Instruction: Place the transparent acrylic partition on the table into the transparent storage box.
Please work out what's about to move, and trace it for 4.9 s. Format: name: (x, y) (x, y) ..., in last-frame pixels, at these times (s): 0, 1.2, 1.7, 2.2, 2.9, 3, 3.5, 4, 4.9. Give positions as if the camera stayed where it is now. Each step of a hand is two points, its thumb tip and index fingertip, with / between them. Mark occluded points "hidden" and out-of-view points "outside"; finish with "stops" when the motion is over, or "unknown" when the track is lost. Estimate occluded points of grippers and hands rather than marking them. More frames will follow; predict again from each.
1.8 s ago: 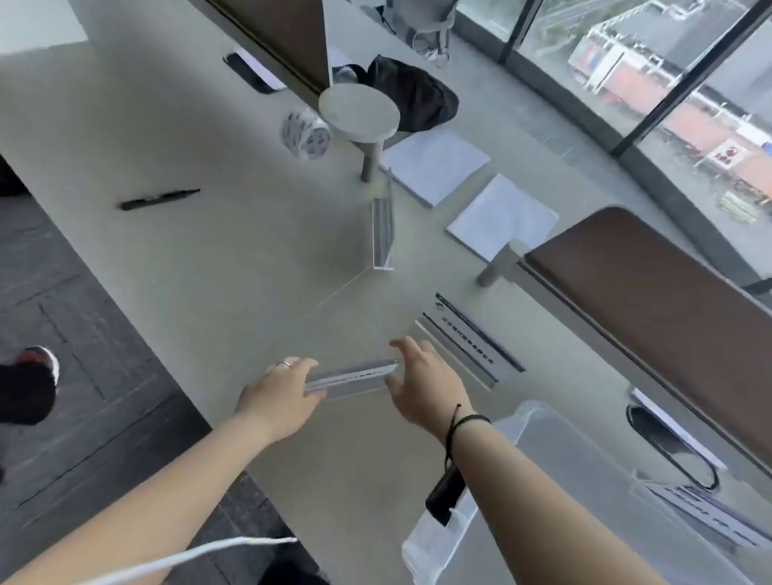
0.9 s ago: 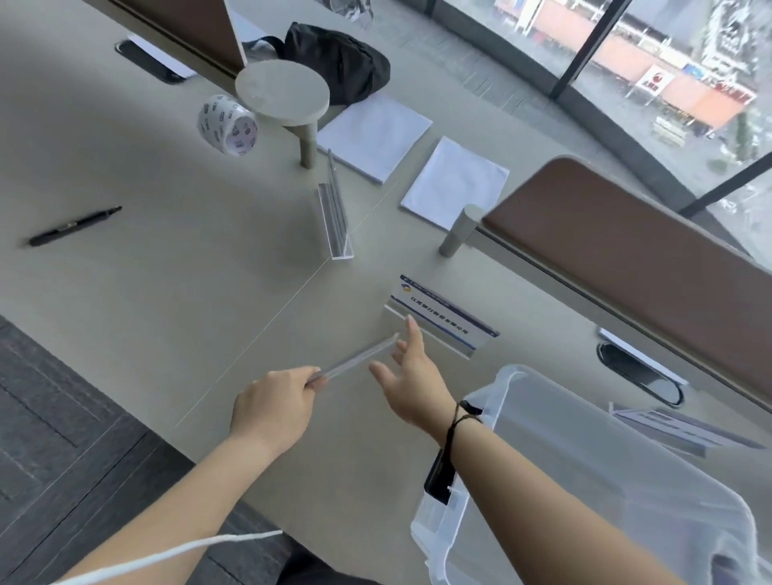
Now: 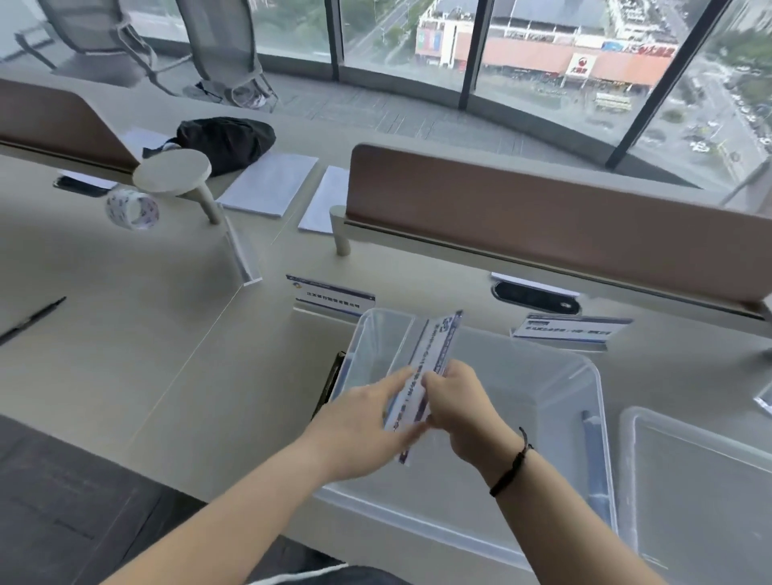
clear acrylic sign holder: (423, 376) (379, 415) (380, 414) (369, 418) stops
clear acrylic sign holder: (241, 251) (241, 251) (241, 251) (241, 251) (229, 234) (236, 231) (247, 269) (245, 271) (316, 262)
left hand: (430, 419)/(418, 359) (340, 387)/(337, 359) (345, 386)/(341, 352) (275, 335)/(277, 330) (238, 246)/(234, 251) (225, 249)/(229, 249) (197, 261)/(219, 261) (202, 264)/(214, 265) (282, 251)/(292, 258)
right hand: (429, 384)/(410, 386) (362, 409)/(373, 407) (356, 397)/(378, 390) (349, 334)/(359, 313) (257, 272)/(269, 257) (253, 264)/(265, 249) (250, 248)/(251, 245) (269, 259)/(264, 260) (314, 251)/(336, 260)

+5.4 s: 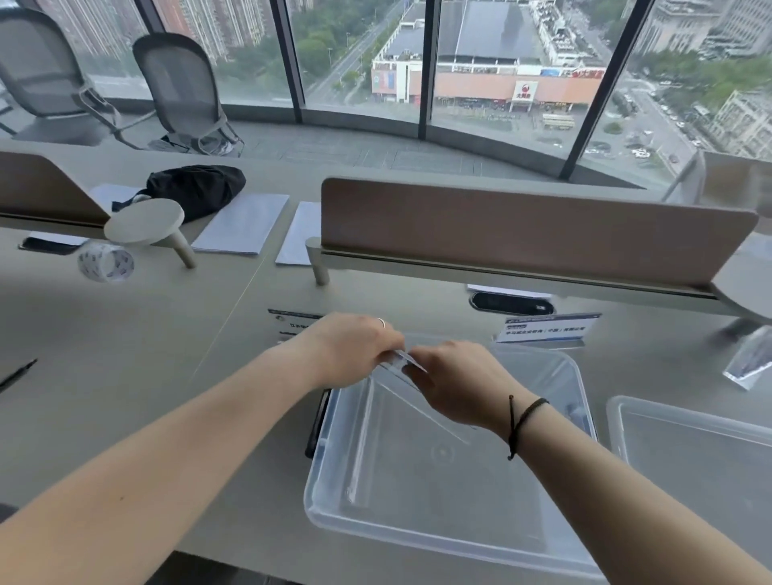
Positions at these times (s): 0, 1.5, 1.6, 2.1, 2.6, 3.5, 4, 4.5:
clear acrylic sign holder: (408, 372) (388, 440) stops
clear acrylic sign holder: (302, 326) (302, 326) (302, 326) (302, 326) (302, 326) (319, 331) (317, 331) (314, 297)
left hand: (391, 345)/(396, 353) (360, 432)/(367, 391) (360, 434)/(366, 391) (360, 431)/(368, 390) (366, 402)/(372, 388) (286, 316)/(292, 315) (270, 337)/(282, 325) (277, 295)/(284, 294)
right hand: (406, 363)/(427, 376) (385, 415)/(388, 415) (383, 415)/(388, 414) (381, 414)/(386, 414) (394, 391)/(411, 398) (324, 318)/(334, 317) (322, 316)/(332, 325) (324, 292)/(333, 300)

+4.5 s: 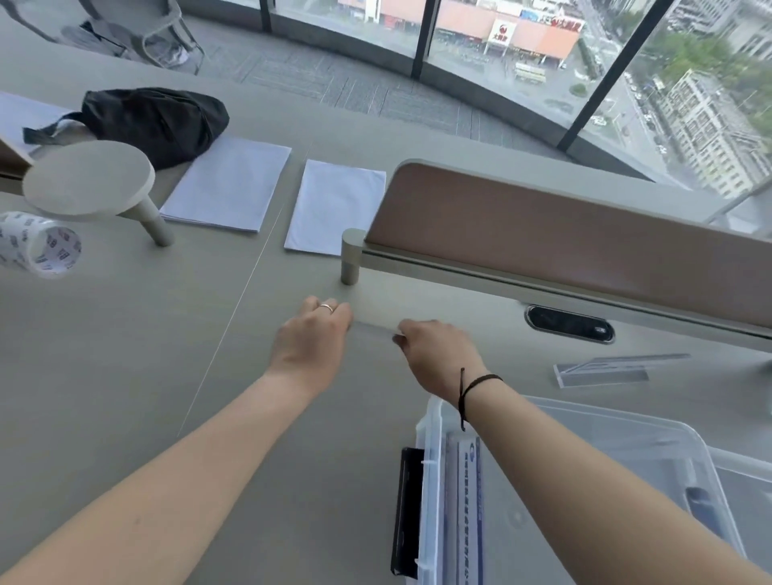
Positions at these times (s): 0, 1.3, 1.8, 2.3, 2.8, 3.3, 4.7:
clear acrylic sign holder: (374, 329) (569, 548) (533, 537) (523, 539) (524, 541) (558, 574) (558, 574)
left hand: (326, 327)/(338, 330) (502, 562)/(503, 455) (505, 572)/(492, 457) (507, 581)/(493, 460) (513, 581)/(496, 459) (573, 503)/(543, 443) (611, 366)/(619, 367)
right hand: (399, 333)/(412, 346) (570, 542)/(569, 558) (532, 553)/(523, 503) (517, 554)/(511, 506) (512, 549)/(509, 503) (571, 517)/(552, 532) (651, 365)/(645, 360)

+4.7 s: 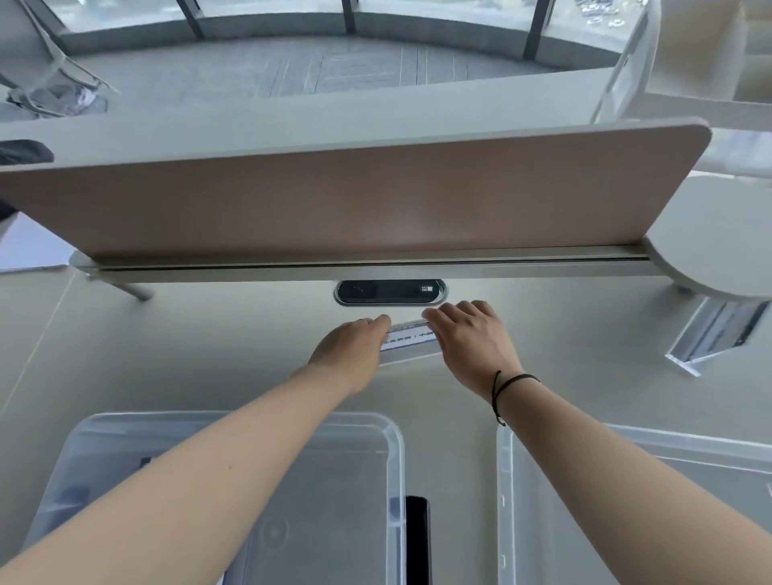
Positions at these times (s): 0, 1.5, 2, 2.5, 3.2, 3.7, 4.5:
clear acrylic sign holder: (408, 339) outside (276, 564) (246, 556) (236, 561) (232, 581) (232, 581)
left hand: (372, 342)/(375, 344) (133, 580)/(163, 509) outside/(184, 503) outside/(185, 502) outside/(185, 503) (222, 574)/(243, 519) outside
right hand: (445, 329)/(435, 323) (255, 579)/outside (264, 569)/(291, 542) (225, 579)/(256, 520) (210, 581)/(254, 522) outside outside

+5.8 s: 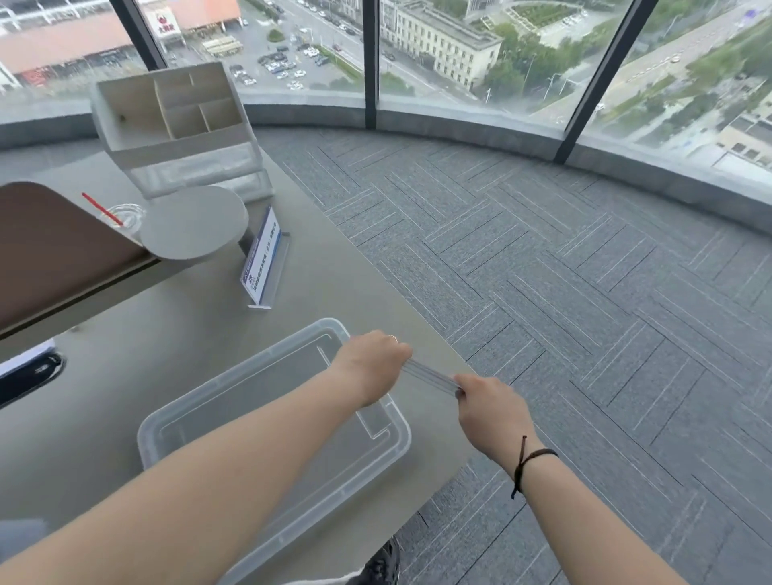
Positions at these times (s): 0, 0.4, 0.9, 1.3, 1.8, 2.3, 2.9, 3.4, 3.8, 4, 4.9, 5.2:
clear acrylic sign holder: (432, 378) (290, 379) outside outside outside outside outside outside outside stops
clear acrylic sign holder: (264, 258) (264, 258) (264, 258) (264, 258) (264, 258) (264, 258) (264, 258) (264, 258) (264, 258) (264, 258) (268, 258) (291, 261)
left hand: (377, 350)/(393, 356) (196, 379)/(220, 384) outside outside outside outside outside outside outside outside (156, 313)/(162, 301) (184, 312)/(190, 302)
right hand: (469, 394)/(466, 400) (295, 391)/(309, 408) outside outside outside outside outside outside outside outside (251, 272)/(257, 274) (293, 264)/(295, 270)

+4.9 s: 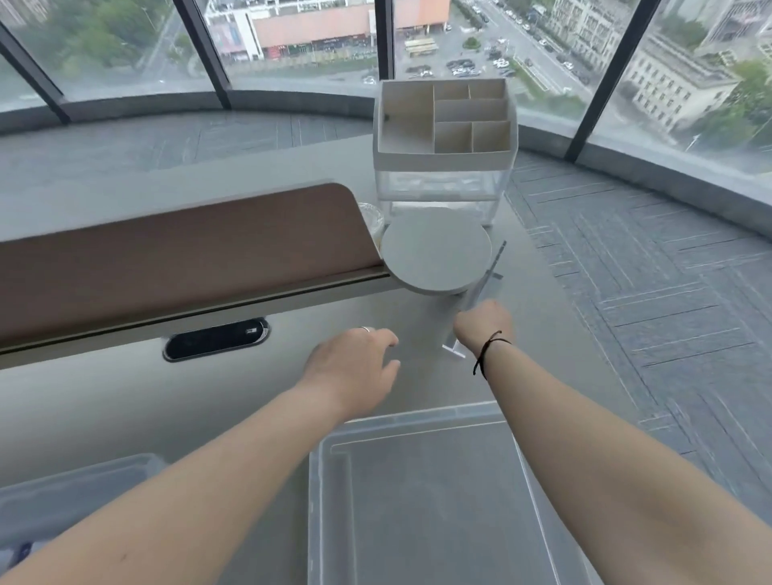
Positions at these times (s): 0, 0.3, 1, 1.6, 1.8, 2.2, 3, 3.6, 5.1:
clear acrylic sign holder: (478, 300) (502, 310) (475, 354) (400, 370) (324, 402) (48, 511) outside outside outside
left hand: (395, 353)/(396, 335) (411, 355)/(413, 340) (438, 351)/(440, 335) (334, 376)/(353, 377) (255, 407)/(278, 402) outside outside outside outside
right hand: (471, 321)/(472, 322) (518, 327)/(517, 333) (530, 356)/(511, 360) (458, 365)/(447, 366) (381, 390)/(388, 403) (41, 516)/(59, 533) outside outside outside

